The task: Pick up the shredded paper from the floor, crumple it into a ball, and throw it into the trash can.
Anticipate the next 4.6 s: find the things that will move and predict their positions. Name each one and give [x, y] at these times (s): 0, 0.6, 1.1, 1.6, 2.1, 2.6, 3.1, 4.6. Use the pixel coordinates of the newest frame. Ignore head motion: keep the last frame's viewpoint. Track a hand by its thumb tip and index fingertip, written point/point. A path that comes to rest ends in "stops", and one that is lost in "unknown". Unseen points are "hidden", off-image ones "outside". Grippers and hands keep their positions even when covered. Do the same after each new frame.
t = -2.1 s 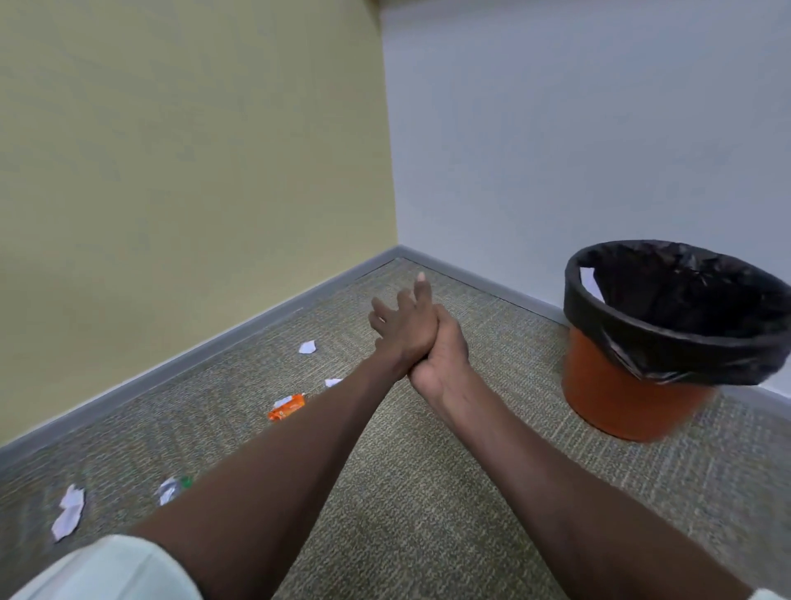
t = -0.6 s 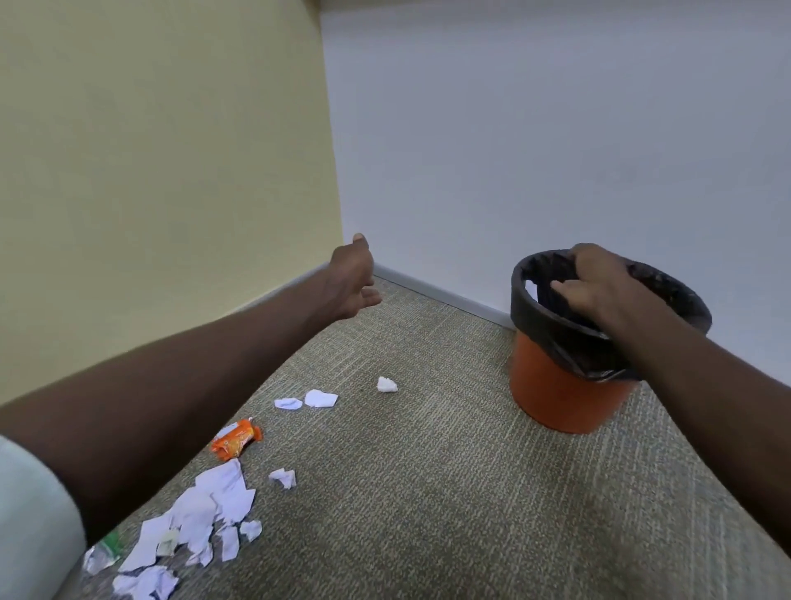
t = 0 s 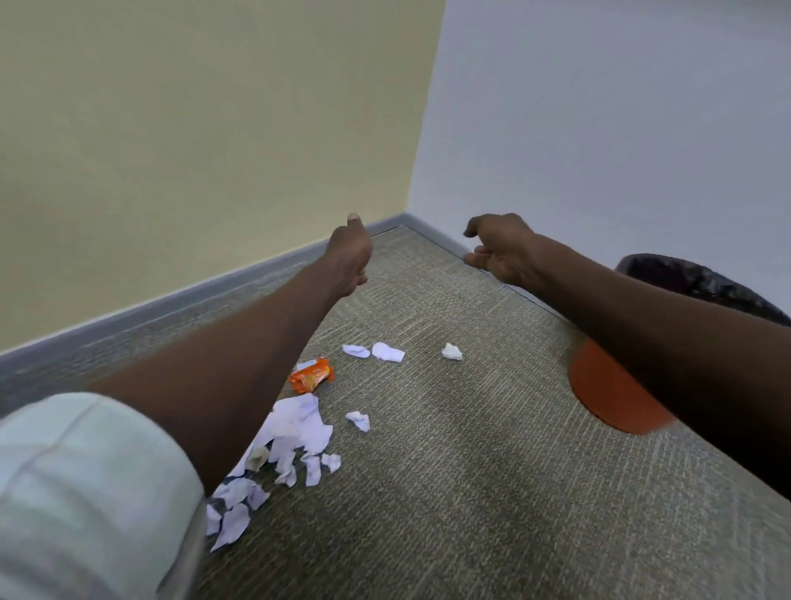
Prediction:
bunch of large white paper pieces: hidden [53, 595] [53, 595] [53, 595] [53, 595] [53, 595] [114, 527] outside
left hand: [349, 215]/[353, 237] [234, 286]/[237, 316] [93, 467]/[107, 421] [65, 487]/[61, 482] [40, 474]/[18, 490] [108, 521]/[3, 528] [119, 547]/[70, 545] outside
right hand: [464, 235]/[476, 229] [301, 350]/[306, 341] [227, 443]/[219, 414] [195, 478]/[184, 468] [182, 456]/[175, 468] [154, 498]/[154, 505] [128, 568]/[115, 559] outside

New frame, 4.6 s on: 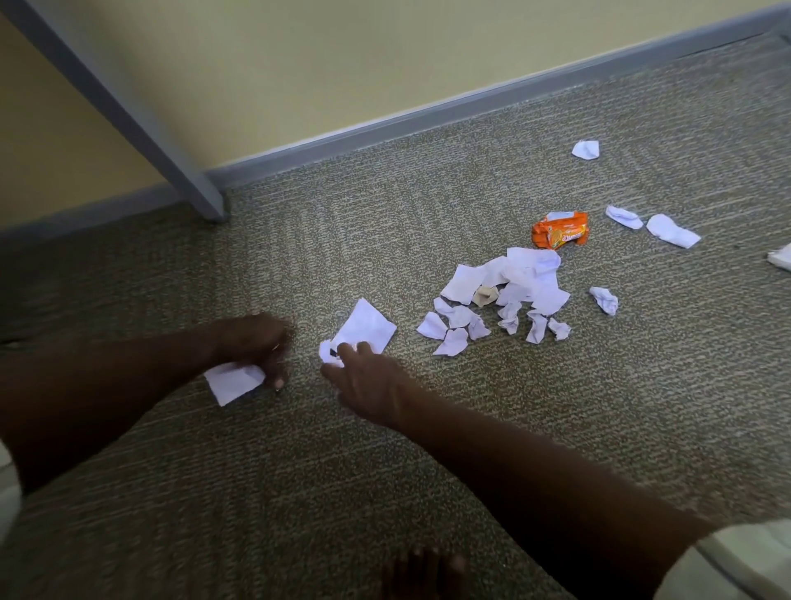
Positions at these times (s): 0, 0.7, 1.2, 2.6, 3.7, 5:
bunch of large white paper pieces: [235, 380] [258, 372] [397, 273] hidden hidden hidden
curled white paper strip: [329, 354] [365, 371] [419, 297] hidden hidden hidden
flat white paper sheet: [365, 328] [365, 328] [365, 328] hidden hidden [390, 326]
left hand: [281, 386]/[270, 367] [299, 364]/[298, 363] [409, 240]/[404, 248] unknown
right hand: [340, 384]/[330, 367] [364, 374]/[370, 365] [405, 239]/[412, 294] outside unknown

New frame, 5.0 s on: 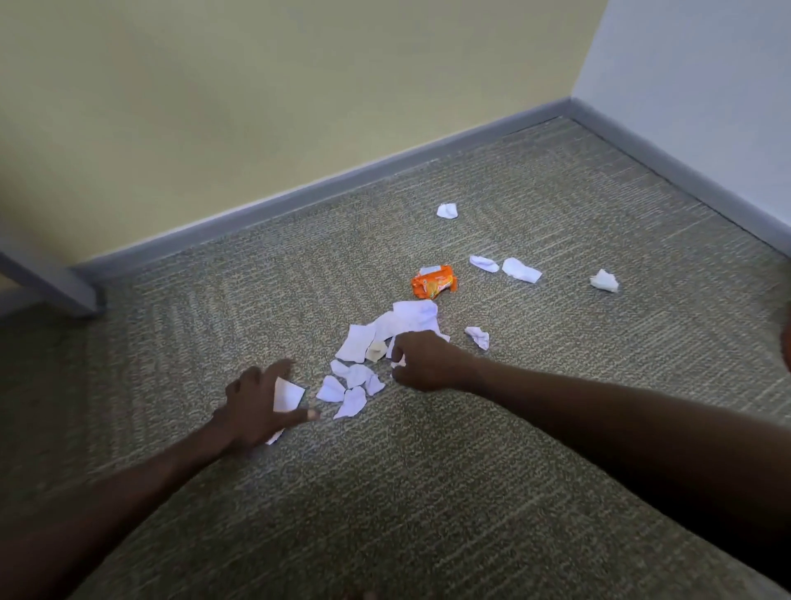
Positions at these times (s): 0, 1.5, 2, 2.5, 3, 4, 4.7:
bunch of small white paper scraps: [350, 387] [358, 333] [356, 349] [359, 361] [370, 347] [395, 315] [785, 112]
left hand: [319, 413]/[290, 362] [370, 338]/[350, 315] [353, 342]/[344, 345] [354, 364]/[356, 350] [404, 382]/[394, 366] [420, 317]/[403, 339] outside
right hand: [399, 366]/[404, 360] [432, 334]/[429, 340] [429, 360]/[436, 357] [444, 373]/[439, 377] [460, 346]/[462, 356] [506, 257]/[528, 264] outside

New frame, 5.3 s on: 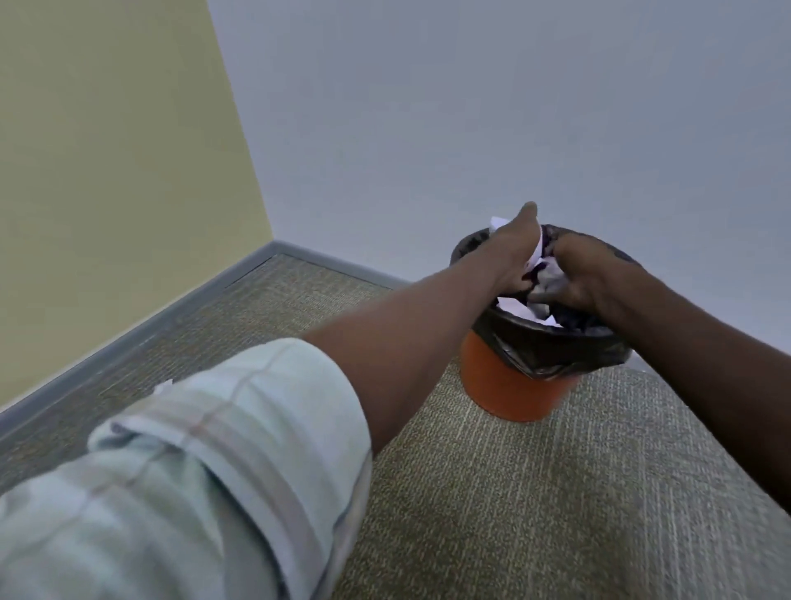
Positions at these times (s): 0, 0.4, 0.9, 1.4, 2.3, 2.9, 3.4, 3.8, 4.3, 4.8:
bunch of small white paper scraps: [525, 247] [513, 304] hidden hidden hidden hidden hidden hidden hidden hidden
bunch of torn white paper sheets: [107, 577] [107, 577] [107, 577] [107, 577] [107, 577] [110, 573] [109, 565] [121, 561] [104, 569] [103, 557]
left hand: [539, 216]/[552, 242] [482, 193]/[469, 223] [327, 246]/[333, 303] [162, 397]/[172, 427] outside outside/[67, 577] [76, 599]/outside outside/[64, 591] outside/[71, 591] [67, 591]/outside
right hand: [539, 251]/[530, 252] [561, 256]/[552, 244] [408, 254]/[410, 259] [235, 410]/[249, 390] [192, 551]/[201, 557] outside outside [175, 538]/[171, 536] [105, 568]/[117, 534] [110, 562]/[117, 553]

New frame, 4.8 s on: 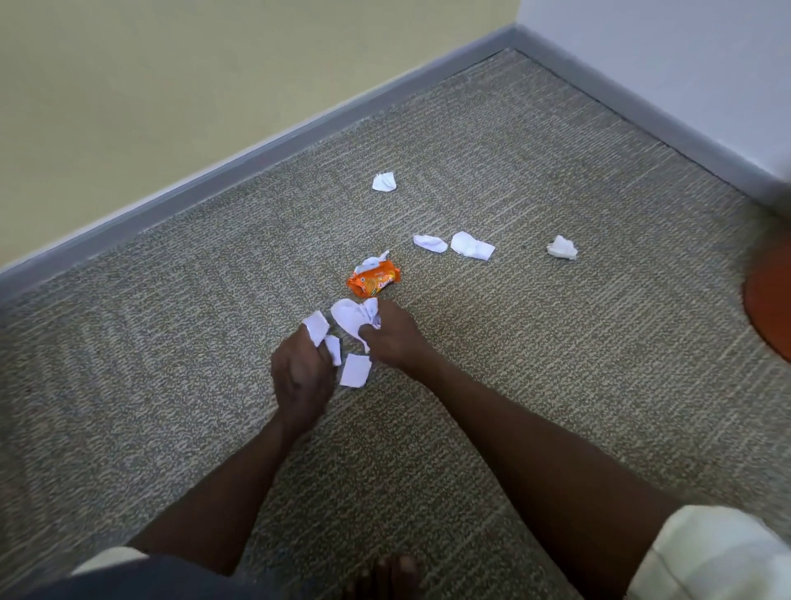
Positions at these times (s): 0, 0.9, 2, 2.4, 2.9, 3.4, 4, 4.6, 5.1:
orange snack wrapper: [373, 278] [373, 278] [373, 278] [373, 278] [373, 278] [373, 278] [373, 278] [393, 272] [376, 264]
bunch of torn white paper sheets: [346, 320] [649, 61] outside outside hidden hidden hidden hidden hidden
rectangular white paper scrap: [356, 370] [356, 370] [356, 370] [356, 370] [356, 370] [356, 370] [355, 367] [387, 265] [372, 274]
left hand: [325, 335]/[322, 343] [671, 16]/outside outside outside [700, 44]/[617, 100] [420, 316]/[391, 317] [383, 383]/[364, 348] [409, 278]/[378, 256] [380, 274]/[370, 263]
right hand: [364, 329]/[376, 326] [658, 102]/[650, 71] outside outside [780, 99]/[744, 124] [525, 259]/[536, 258] [475, 365]/[486, 332] [486, 384]/[486, 335] [484, 390]/[482, 333]

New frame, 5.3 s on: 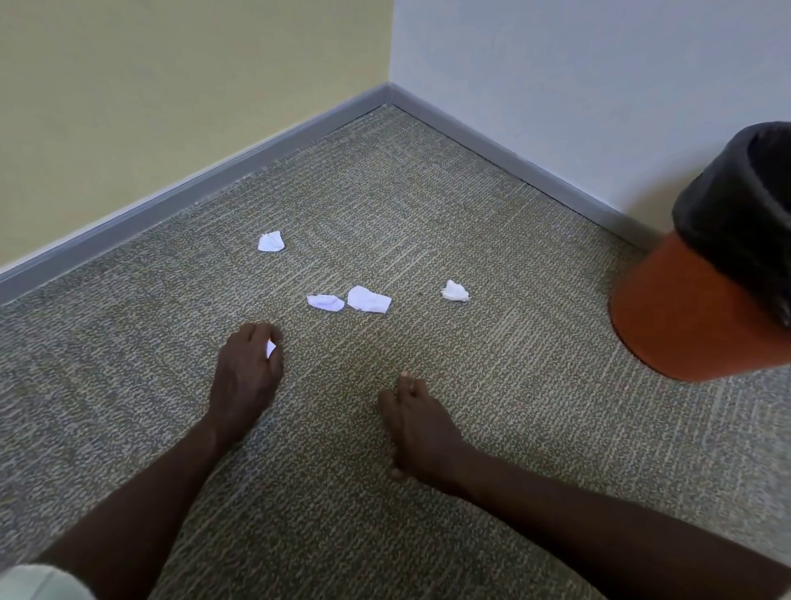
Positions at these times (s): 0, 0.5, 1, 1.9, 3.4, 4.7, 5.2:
orange snack wrapper: [267, 334] [266, 335] [267, 335] [267, 336] [270, 339] [393, 270] [699, 188]
crumpled white paper wad: [455, 292] [439, 293] [415, 285] hidden hidden hidden hidden
oblong white paper scrap: [368, 299] [368, 299] [368, 299] [359, 294] hidden [472, 261] outside
left hand: [275, 349]/[277, 338] [273, 340]/[272, 333] [266, 338]/[266, 341] [269, 338]/[267, 342] [271, 345]/[269, 343] [394, 217]/[405, 248] [710, 117]/[703, 146]
right hand: [399, 474]/[389, 399] [439, 300]/[440, 290] [416, 299]/[411, 292] [366, 300]/[361, 281] [272, 245]/[260, 229] [463, 273]/[477, 288] outside

